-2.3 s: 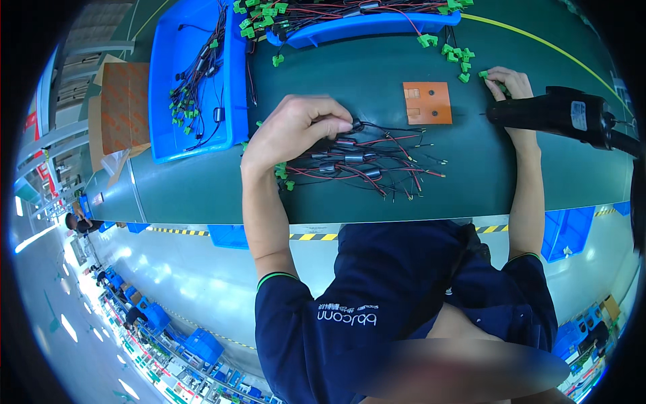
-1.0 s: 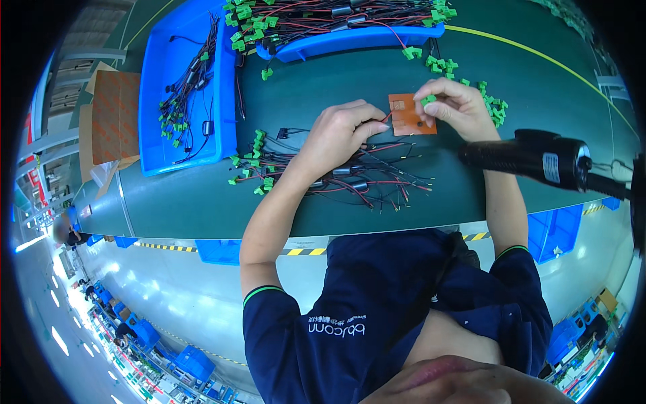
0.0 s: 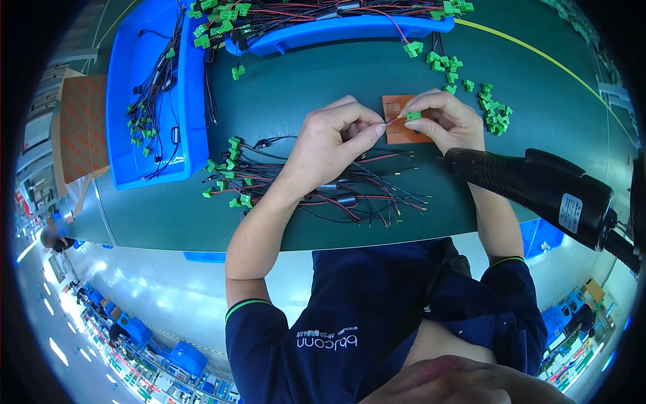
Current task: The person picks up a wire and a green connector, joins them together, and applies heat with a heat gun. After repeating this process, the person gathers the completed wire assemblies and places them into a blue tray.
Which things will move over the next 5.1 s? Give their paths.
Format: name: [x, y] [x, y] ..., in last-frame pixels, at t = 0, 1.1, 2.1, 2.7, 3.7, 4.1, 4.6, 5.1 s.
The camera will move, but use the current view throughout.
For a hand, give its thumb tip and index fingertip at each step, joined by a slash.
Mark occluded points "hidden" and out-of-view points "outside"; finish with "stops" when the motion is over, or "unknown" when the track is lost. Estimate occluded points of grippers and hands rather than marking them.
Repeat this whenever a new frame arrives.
black electric screwdriver: [535, 188] [535, 188] [535, 188] [535, 188] [499, 136] [489, 140] [488, 133] [486, 121]
green terminal connector: [413, 116] [404, 121] [401, 124] [392, 131] [397, 127] stops
right hand: [409, 125]/[405, 105] [404, 127]/[398, 111] [403, 129]/[398, 114] [399, 139]/[395, 126] [475, 123]/[495, 92] [460, 138]/[477, 110] [463, 130]/[477, 96] [461, 103]/[466, 82]

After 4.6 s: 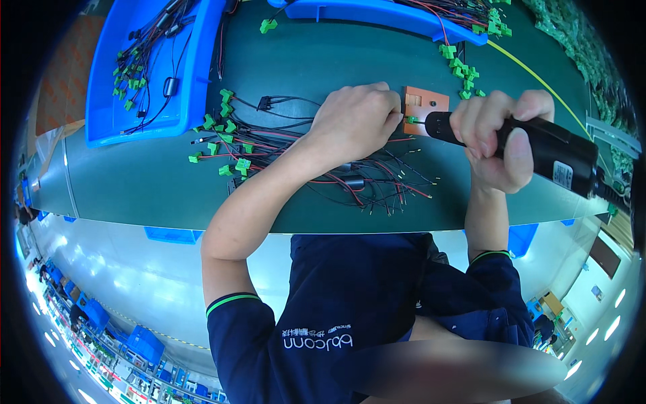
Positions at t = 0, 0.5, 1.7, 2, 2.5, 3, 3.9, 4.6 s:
black electric screwdriver: [517, 142] [514, 132] [522, 198] stops
red and black cable with ferrite core: [345, 115] [344, 117] [336, 69] [326, 71] stops
red and black cable with ferrite core: hidden hidden [337, 147] [329, 145] [330, 141] [358, 121] [359, 124] [342, 123]
green terminal connector: [412, 120] [406, 120] [394, 52] [397, 79] stops
green terminal connector: hidden hidden hidden hidden [494, 85] [442, 117] [452, 107] [423, 115]
left hand: [394, 115]/[389, 113] [394, 115]/[389, 113] [349, 89]/[358, 70] [320, 142]/[331, 123] [326, 144]/[336, 125] [355, 137]/[366, 107] [404, 150]/[413, 138] [402, 123]/[394, 119]
right hand: [507, 136]/[521, 112] [506, 113]/[513, 98] [484, 101]/[487, 97] [490, 101]/[492, 96] [492, 92]/[491, 79] [440, 126]/[435, 110] [448, 112]/[448, 92] [425, 123]/[425, 104]

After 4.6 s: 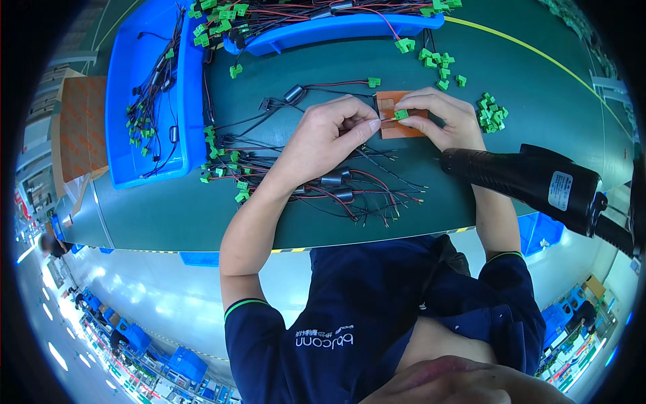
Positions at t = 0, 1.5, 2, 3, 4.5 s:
green terminal connector: [401, 114] [396, 121] [395, 121] [394, 123] [389, 123]
right hand: [406, 121]/[399, 103] [404, 123]/[396, 109] [402, 126]/[395, 111] [402, 127]/[394, 114] [396, 130]/[395, 118]

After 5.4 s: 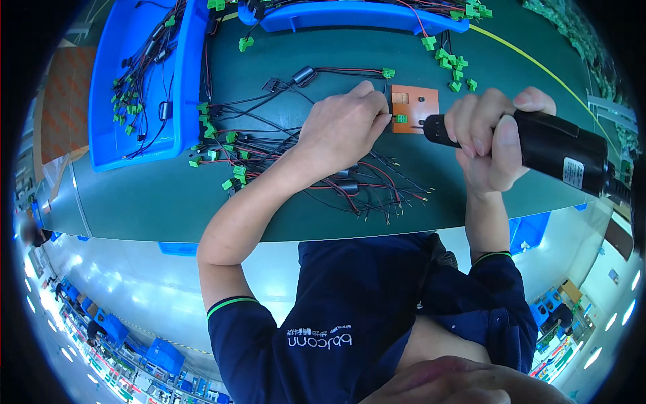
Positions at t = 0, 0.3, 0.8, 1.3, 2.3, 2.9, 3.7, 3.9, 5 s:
black electric screwdriver: [520, 141] [510, 129] [512, 135] [504, 127] [499, 116] [539, 182] stops
red and black cable with ferrite core: [331, 125] [333, 124] [333, 123] [335, 123] [331, 125] [302, 100] [305, 106] stops
red and black cable with ferrite core: hidden hidden hidden hidden hidden [333, 174] [333, 167] [318, 160] [325, 134]
green terminal connector: [401, 119] [401, 118] [400, 117] [400, 116] [400, 119] [378, 79] [386, 64] stops
green terminal connector: hidden hidden hidden hidden hidden hidden [487, 63] [471, 64] [421, 99]
left hand: [382, 118]/[377, 116] [384, 115]/[377, 113] [382, 114]/[376, 113] [384, 114]/[376, 112] [383, 118]/[376, 115] [353, 91]/[355, 84] [326, 180]/[342, 158] [327, 179]/[334, 155] [395, 124]/[402, 112]
right hand: [495, 124]/[522, 94] [483, 110]/[508, 83] [493, 117]/[517, 91] [455, 99]/[489, 88] [440, 94]/[471, 77] [539, 89]/[518, 54] [487, 71]/[483, 53] [476, 71]/[467, 52] [418, 108]/[411, 89]

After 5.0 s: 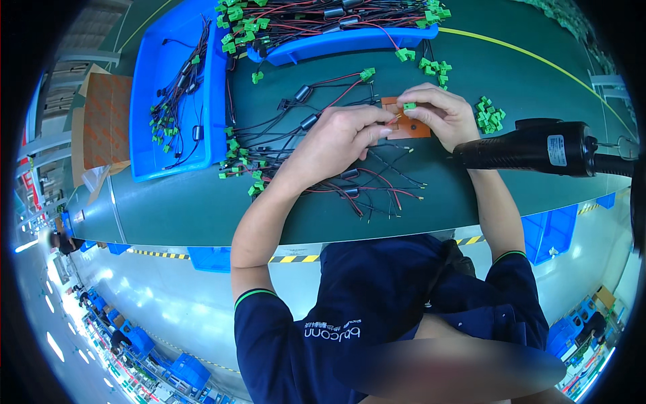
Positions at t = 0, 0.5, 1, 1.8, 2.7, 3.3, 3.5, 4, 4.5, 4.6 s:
black electric screwdriver: [527, 150] [527, 150] [527, 150] [527, 150] [527, 150] [527, 150] [525, 138] [471, 107] [459, 102] [459, 102]
green terminal connector: [409, 106] [406, 112] [399, 119] [400, 115] [393, 129] stops
left hand: [386, 130]/[392, 119] [383, 128]/[381, 129] [382, 132]/[379, 134] [383, 127]/[382, 118] [381, 133]/[376, 131] stops
right hand: [408, 114]/[398, 98] [409, 120]/[403, 106] [403, 124]/[395, 109] [405, 122]/[398, 105] [401, 135]/[396, 122] [444, 106]/[438, 77] [525, 149]/[513, 70] [439, 97]/[454, 67] [410, 90]/[432, 68] [408, 91]/[431, 70]

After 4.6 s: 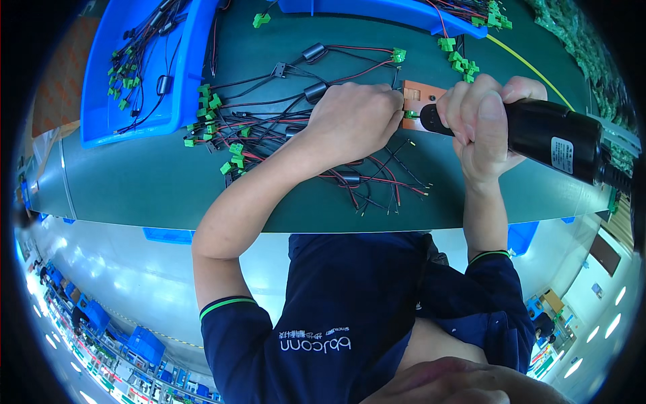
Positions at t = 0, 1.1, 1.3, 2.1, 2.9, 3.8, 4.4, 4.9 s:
black electric screwdriver: [515, 127] [531, 123] [564, 150] [572, 183] stops
red and black cable with ferrite core: [335, 123] [326, 126] [317, 107] stops
red and black cable with ferrite core: hidden [352, 162] [352, 162] [357, 160] [348, 158] [333, 133] [343, 147] [328, 145]
green terminal connector: [410, 114] [408, 119] [407, 96] [383, 60] stops
green terminal connector: hidden hidden hidden [504, 119] [520, 132] [520, 132] [520, 132] [498, 112]
left hand: [395, 113]/[387, 112] [394, 119]/[388, 113] [377, 105]/[381, 95] [376, 190]/[392, 183] [336, 207]/[347, 185] [351, 142]/[358, 133] [389, 150]/[398, 142] [401, 135]/[395, 131]
right hand: [471, 97]/[506, 88] [482, 104]/[504, 79] [580, 180]/[566, 107] [491, 110]/[498, 105] [422, 193]/[435, 176] [403, 193]/[405, 182] [416, 195]/[422, 186] [489, 109]/[493, 100]

